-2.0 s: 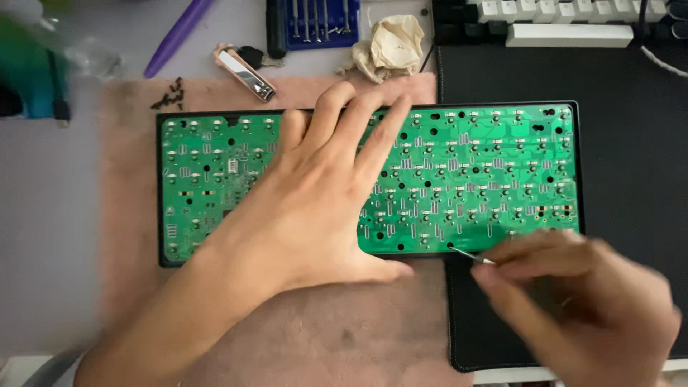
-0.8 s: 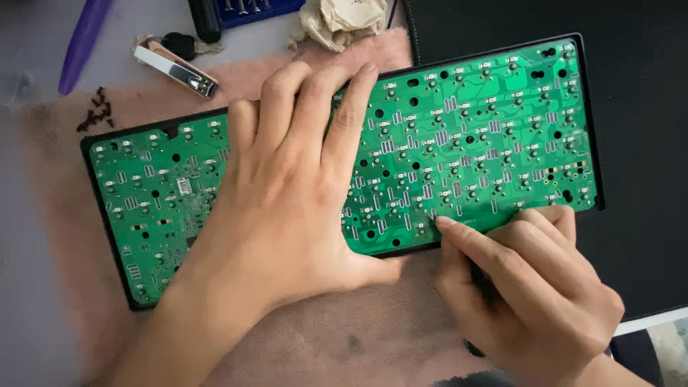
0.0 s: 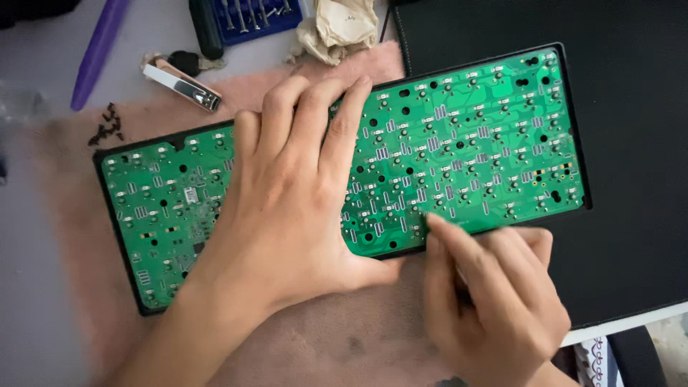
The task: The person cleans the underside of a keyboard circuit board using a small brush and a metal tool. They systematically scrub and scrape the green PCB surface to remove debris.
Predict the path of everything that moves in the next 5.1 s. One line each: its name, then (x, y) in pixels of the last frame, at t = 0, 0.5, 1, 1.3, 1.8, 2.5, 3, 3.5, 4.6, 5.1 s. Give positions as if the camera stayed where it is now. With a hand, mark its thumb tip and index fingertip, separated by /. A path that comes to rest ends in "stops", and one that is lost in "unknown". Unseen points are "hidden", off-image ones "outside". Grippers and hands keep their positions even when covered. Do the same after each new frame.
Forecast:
thin metal precision screwdriver: (462, 282) (471, 294) (452, 299) (451, 295) (476, 306) (480, 296) (490, 311) (498, 311) (514, 301) (570, 249)
left hand: (414, 257)/(363, 80) (424, 256)/(365, 79) (416, 251)/(364, 84) (421, 258)/(365, 81) (411, 254)/(363, 80) (412, 250)/(367, 76) (406, 248)/(368, 80) (399, 253)/(366, 78) (432, 248)/(379, 67) (428, 273)/(359, 59)
right hand: (434, 228)/(430, 219) (439, 231)/(431, 229) (439, 234)/(425, 230) (432, 238)/(426, 227) (440, 237)/(437, 226) (441, 233)/(436, 217) (446, 231)/(437, 217) (453, 222)/(450, 203) (451, 233)/(442, 219) (521, 198)/(521, 185)

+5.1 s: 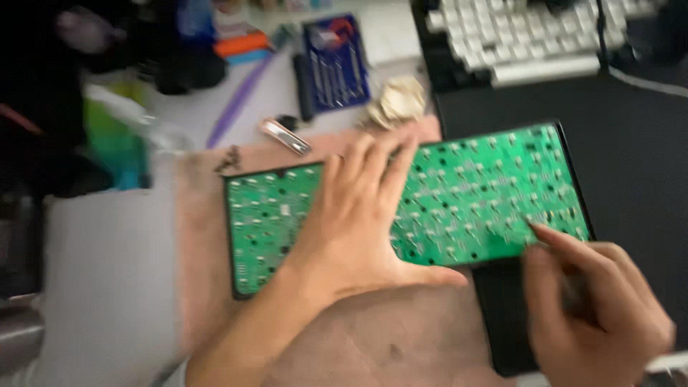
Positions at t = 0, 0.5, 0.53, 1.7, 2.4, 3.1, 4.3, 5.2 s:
thin metal precision screwdriver: (564, 263) hidden hidden (617, 213) stops
pink nail clipper with attached key: (285, 135) (284, 140) (284, 140) (526, 276) (566, 235) (474, 240) (470, 231) (464, 237)
left hand: (461, 286)/(417, 131) (278, 140)/(281, 120) (279, 141)/(280, 119) (558, 348)/(587, 267) (415, 290)/(389, 147) (418, 287)/(367, 169) (427, 299)/(370, 168) (419, 290)/(368, 176)
right hand: (538, 238)/(537, 227) (609, 203)/(606, 195) (607, 203)/(604, 194) (522, 325)/(517, 326) (537, 268)/(599, 149) (463, 264)/(462, 206) (471, 254)/(470, 209) (461, 248)/(469, 219)

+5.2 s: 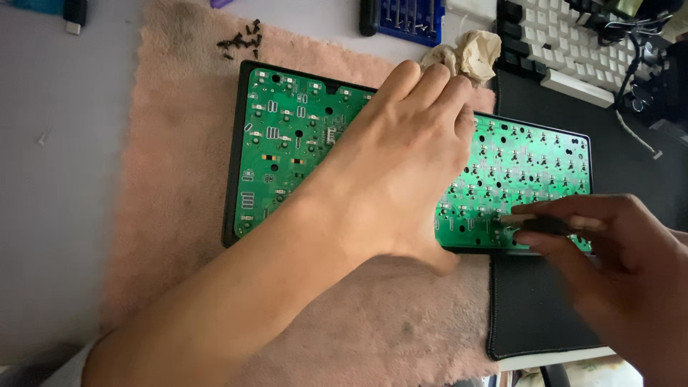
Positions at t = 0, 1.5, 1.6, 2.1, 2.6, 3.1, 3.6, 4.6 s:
pink nail clipper with attached key: (548, 223) outside outside (663, 265) (664, 190) (657, 171) stops
left hand: (458, 267)/(446, 128) (491, 271)/(522, 102) (493, 268)/(523, 109) (492, 253)/(544, 114) (471, 260)/(531, 115) (467, 256)/(510, 113) (560, 190)/(544, 81) (530, 41)/outside
right hand: (525, 233)/(546, 206) outside/(664, 199) outside (684, 259)/(644, 235) (632, 188)/(656, 166) (563, 249)/(557, 215) (636, 203)/(568, 200) (508, 33)/(497, 31)

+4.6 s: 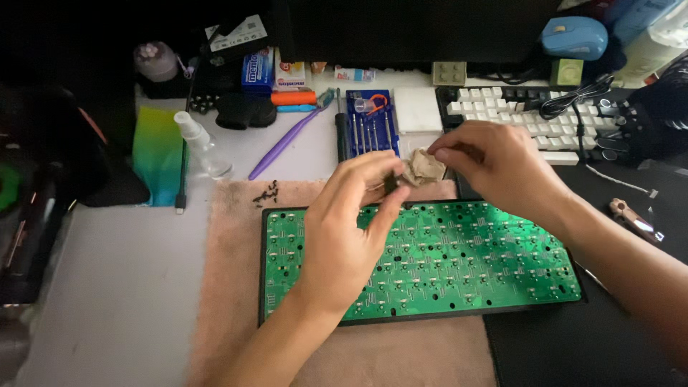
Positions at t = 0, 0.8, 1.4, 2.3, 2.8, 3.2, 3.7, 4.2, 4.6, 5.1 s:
thin metal precision screwdriver: (600, 286) hidden hidden (624, 290) (616, 282) (610, 288) (587, 266) (531, 277) (526, 268) (535, 271)
small black brush: (391, 183) (439, 214) (475, 262) (486, 258) (474, 255) (464, 261) (447, 233) (416, 255) hidden hidden
left hand: (405, 191)/(400, 162) (455, 221)/(436, 220) (491, 277)/(484, 262) (494, 269)/(496, 259) (477, 265)/(497, 225) (484, 273)/(478, 259) (457, 233)/(455, 230) (399, 236)/(420, 263) (477, 299)/(410, 242) (435, 352)/(396, 208)
right hand: (440, 154)/(434, 152) (574, 236)/(561, 228) (625, 276)/(624, 282) (623, 292)/(616, 279) (619, 291)/(613, 278) (627, 306)/(610, 286) (564, 264)/(547, 272) (503, 281)/(522, 275) (502, 267)/(519, 267) (516, 277)/(520, 265)

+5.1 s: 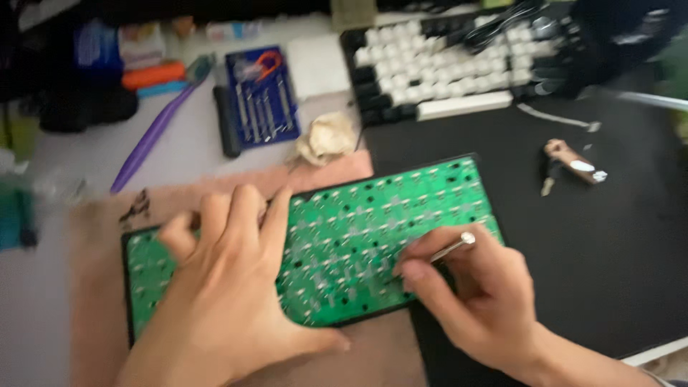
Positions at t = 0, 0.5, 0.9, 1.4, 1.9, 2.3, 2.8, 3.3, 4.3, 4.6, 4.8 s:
thin metal precision screwdriver: (433, 258) (451, 246) (425, 252) (414, 254) (415, 255) (416, 255) (416, 255) (411, 261) (417, 262) stops
small black brush: hidden hidden hidden (282, 260) (286, 263) (289, 263) (290, 263) (293, 261) (297, 259) stops
left hand: (349, 355)/(280, 201) (361, 346)/(293, 203) (296, 218)/(309, 210) (322, 238)/(323, 237) (326, 240)/(326, 239) (331, 242)/(326, 240) stops
right hand: (412, 269)/(415, 255) (426, 260)/(433, 240) (411, 259)/(419, 246) (396, 263)/(412, 253) (394, 262)/(417, 258) (396, 261)/(418, 259) (394, 262)/(409, 253) (385, 268)/(407, 262) (391, 265)/(412, 261) (385, 264)/(404, 259) (385, 271)/(403, 262)

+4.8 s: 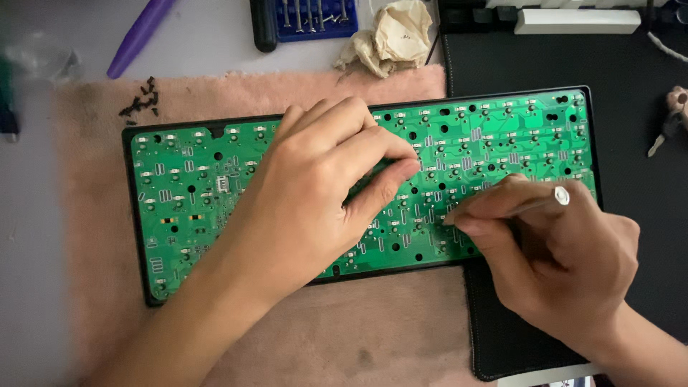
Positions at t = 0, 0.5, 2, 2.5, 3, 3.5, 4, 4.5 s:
thin metal precision screwdriver: (507, 212) (523, 207) (545, 204) (637, 161) outside (682, 141) (680, 145) (679, 140)
small black brush: (363, 182) (362, 182) (366, 186) (371, 127) (417, 150) (439, 153) (447, 211) (471, 268)
left hand: (415, 167)/(401, 167) (417, 167)/(401, 163) (427, 169)/(415, 166) (371, 145)/(408, 104) (428, 171)/(401, 87) (440, 172)/(441, 153) (459, 212)/(464, 198) (458, 273)/(470, 245)
right hand: (463, 214)/(490, 206) (479, 210)/(512, 205) (497, 207)/(526, 198) (687, 141)/(662, 126) (678, 117)/(683, 125) (675, 123)/(672, 129) (673, 126)/(670, 127) (662, 125)/(667, 123)

